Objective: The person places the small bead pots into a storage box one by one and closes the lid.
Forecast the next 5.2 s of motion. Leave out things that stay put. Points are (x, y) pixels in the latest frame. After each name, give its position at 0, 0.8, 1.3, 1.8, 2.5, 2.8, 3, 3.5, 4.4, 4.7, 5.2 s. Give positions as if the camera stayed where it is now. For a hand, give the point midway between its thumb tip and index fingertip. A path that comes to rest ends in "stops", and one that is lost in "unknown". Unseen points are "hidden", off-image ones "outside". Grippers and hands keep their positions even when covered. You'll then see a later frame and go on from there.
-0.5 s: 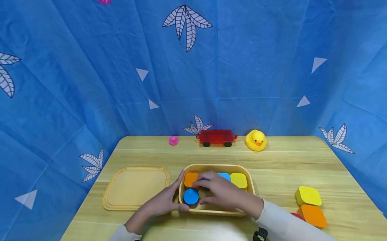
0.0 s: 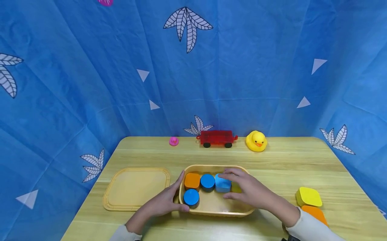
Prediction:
square yellow bead pot: (309, 197) (309, 197) (307, 196) (305, 192) (294, 182) (284, 178) (276, 177) (257, 176) (216, 190) (211, 193) (208, 195)
right hand: (222, 185) (291, 180) (299, 187) (298, 186) (287, 178) (276, 176) (268, 174) (251, 174) (213, 188) (207, 192) (205, 194)

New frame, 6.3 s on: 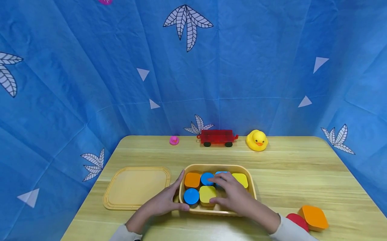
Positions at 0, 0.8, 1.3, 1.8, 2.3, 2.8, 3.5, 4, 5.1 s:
round red bead pot: (298, 222) (298, 222) (298, 222) (296, 226) (292, 221) (275, 199) (235, 190) (226, 193) (224, 195)
right hand: (210, 189) (253, 191) (280, 206) (290, 221) (287, 218) (270, 198) (233, 189) (223, 193) (222, 194)

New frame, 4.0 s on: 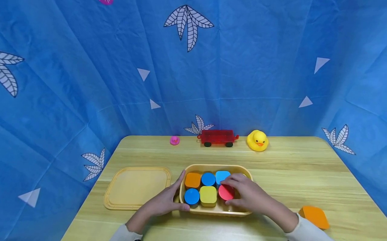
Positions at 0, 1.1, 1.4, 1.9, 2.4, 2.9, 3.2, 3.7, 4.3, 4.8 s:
square orange bead pot: (314, 218) (314, 218) (314, 218) (314, 218) (314, 218) (314, 218) (315, 221) (311, 218) (275, 196) (251, 189)
right hand: (224, 193) (222, 195) (223, 191) (244, 187) (277, 190) (303, 205) (307, 212) (303, 213) (271, 191) (247, 186)

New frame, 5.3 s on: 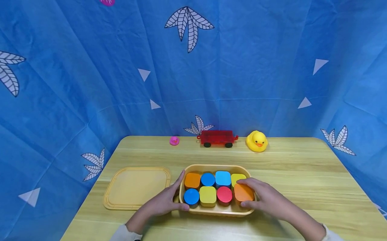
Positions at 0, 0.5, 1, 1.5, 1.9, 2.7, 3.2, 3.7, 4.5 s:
right hand: (238, 192) (237, 195) (236, 196) (236, 195) (237, 194) (234, 186) (208, 183) (183, 187) (155, 197)

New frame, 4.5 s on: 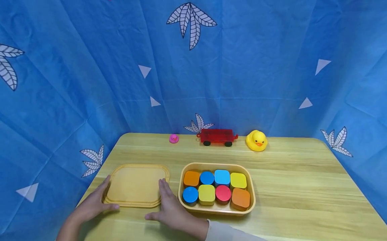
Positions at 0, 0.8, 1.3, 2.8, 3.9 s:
beige storage box lid: (137, 185) (136, 186) (135, 179) (210, 165) (217, 187)
left hand: (117, 189) (114, 189) (110, 185) (173, 155) (187, 170)
right hand: (154, 195) (155, 194) (156, 189) (248, 156) (247, 174)

